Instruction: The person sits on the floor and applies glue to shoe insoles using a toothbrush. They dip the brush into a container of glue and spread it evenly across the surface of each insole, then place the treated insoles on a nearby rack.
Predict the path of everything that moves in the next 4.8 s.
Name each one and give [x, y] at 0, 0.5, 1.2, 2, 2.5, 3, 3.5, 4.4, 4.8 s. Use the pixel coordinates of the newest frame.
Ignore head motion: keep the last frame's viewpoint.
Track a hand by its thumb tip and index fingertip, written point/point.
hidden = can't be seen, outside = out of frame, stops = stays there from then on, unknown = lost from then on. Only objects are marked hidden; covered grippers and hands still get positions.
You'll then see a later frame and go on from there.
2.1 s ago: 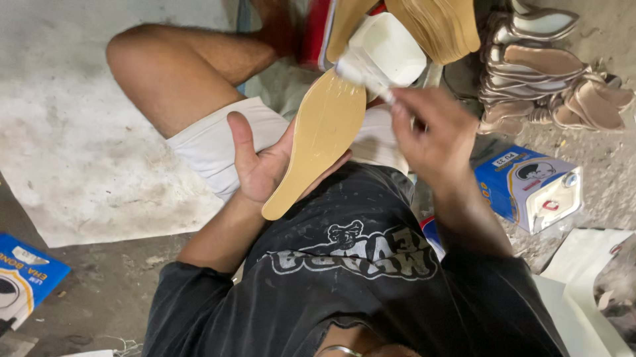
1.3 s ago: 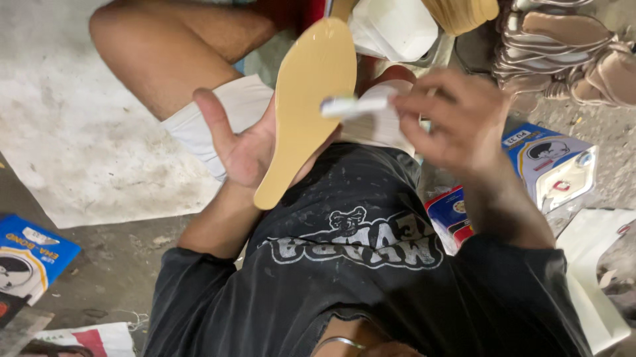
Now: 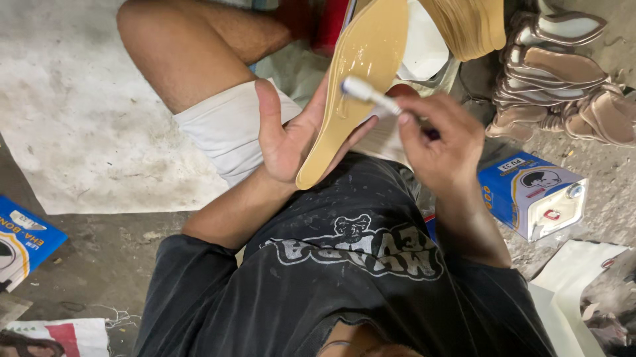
white and blue toothbrush: [390, 104] [376, 118] [360, 140] [379, 149] [450, 51] [454, 35] [450, 35] [434, 43] [396, 46]
tan insole: [358, 84] [353, 78] [347, 74] [351, 78] [368, 62] [364, 56] [360, 48] [360, 49] [369, 43]
small stack of tan insoles: [352, 86] [348, 82] [341, 78] [345, 81] [361, 63] [360, 58] [354, 51] [346, 55] [356, 47]
left hand: [253, 89]/[348, 66] [251, 89]/[344, 60] [247, 77]/[341, 37] [233, 64]/[343, 28] [286, 70]/[352, 36] [343, 93]/[343, 29] [340, 86]/[336, 24] [342, 87]/[318, 12] [355, 91]/[324, 18]
right hand: [406, 114]/[405, 100] [393, 120]/[393, 113] [380, 141]/[379, 134] [403, 149]/[400, 144] [401, 75]/[440, 18] [407, 61]/[434, 15] [404, 61]/[432, 13] [390, 70]/[430, 17] [358, 83]/[442, 1]

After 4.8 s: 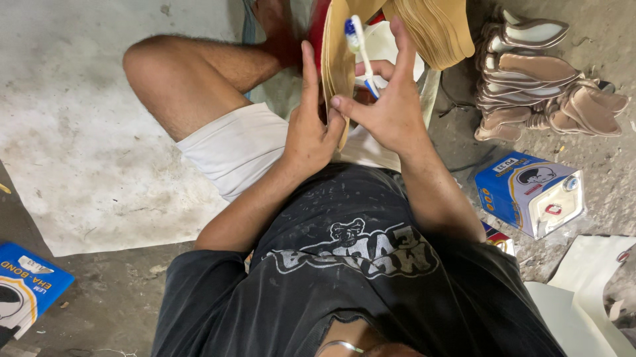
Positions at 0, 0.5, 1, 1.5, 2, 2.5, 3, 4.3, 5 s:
white and blue toothbrush: [366, 64] [359, 70] [373, 83] [354, 96] [383, 75] outside hidden [399, 58] [376, 89]
tan insole: [341, 64] [340, 72] [325, 58] [334, 53] [345, 55] outside outside hidden hidden
tan insole: hidden hidden hidden hidden hidden [297, 50] [271, 33] [309, 111] [331, 122]
small stack of tan insoles: [329, 69] [327, 75] [308, 70] [311, 70] [314, 61] [282, 53] [260, 39] [307, 114] [328, 125]
left hand: [335, 108]/[297, 48] [334, 109]/[290, 48] [325, 94]/[270, 37] [332, 94]/[269, 38] [329, 97]/[268, 32] [294, 79]/[272, 28] [261, 44]/[282, 28] [244, 91]/[327, 79] [251, 101]/[337, 78]
right hand: [336, 100]/[401, 22] [343, 97]/[413, 18] [351, 106]/[403, 31] [341, 105]/[409, 22] [356, 106]/[416, 23] [451, 19]/outside outside [414, 69]/[410, 62] [388, 103]/[389, 89]

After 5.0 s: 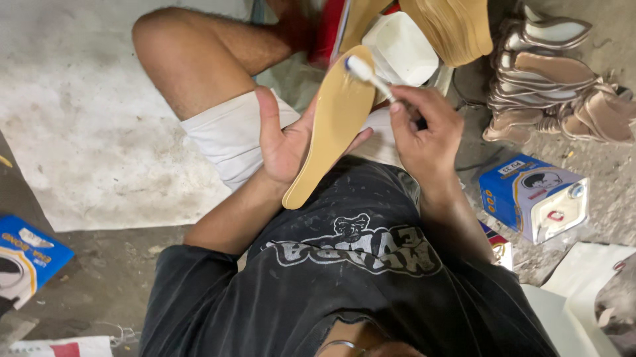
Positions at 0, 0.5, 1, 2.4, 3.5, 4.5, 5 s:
white and blue toothbrush: [384, 90] [380, 75] [385, 71] [426, 77] [364, 126] [359, 171] [369, 158]
tan insole: [335, 121] [328, 128] [321, 128] [306, 82] [336, 87] [328, 84] [338, 83]
small stack of tan insoles: [332, 124] [325, 131] [319, 131] [304, 84] [334, 90] [330, 87] [340, 87]
left hand: [254, 94]/[345, 76] [242, 100]/[339, 80] [228, 106]/[334, 94] [223, 77]/[303, 62] [245, 91]/[334, 63] [228, 69]/[318, 32] [231, 74]/[328, 41]
right hand: [395, 105]/[397, 91] [397, 91]/[394, 78] [402, 88]/[397, 72] [435, 80]/[431, 73] [380, 127]/[377, 118] [374, 164]/[367, 158] [389, 154]/[383, 149]

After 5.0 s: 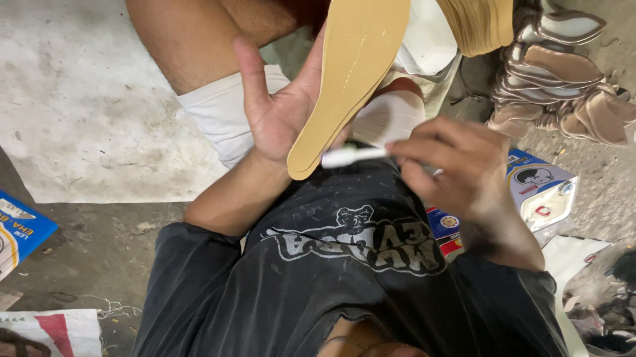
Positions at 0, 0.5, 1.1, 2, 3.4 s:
white and blue toothbrush: [380, 153] [370, 148] [438, 36] outside outside
tan insole: [353, 67] [348, 73] [362, 49] outside outside
small stack of tan insoles: [355, 72] [346, 76] [360, 51] [344, 7] outside
left hand: [232, 47]/[346, 16] [236, 51]/[341, 21] [341, 84]/[358, 19] [325, 43]/outside outside
right hand: [401, 151]/[396, 145] [388, 148]/[385, 141] [416, 47]/[383, 43] outside outside

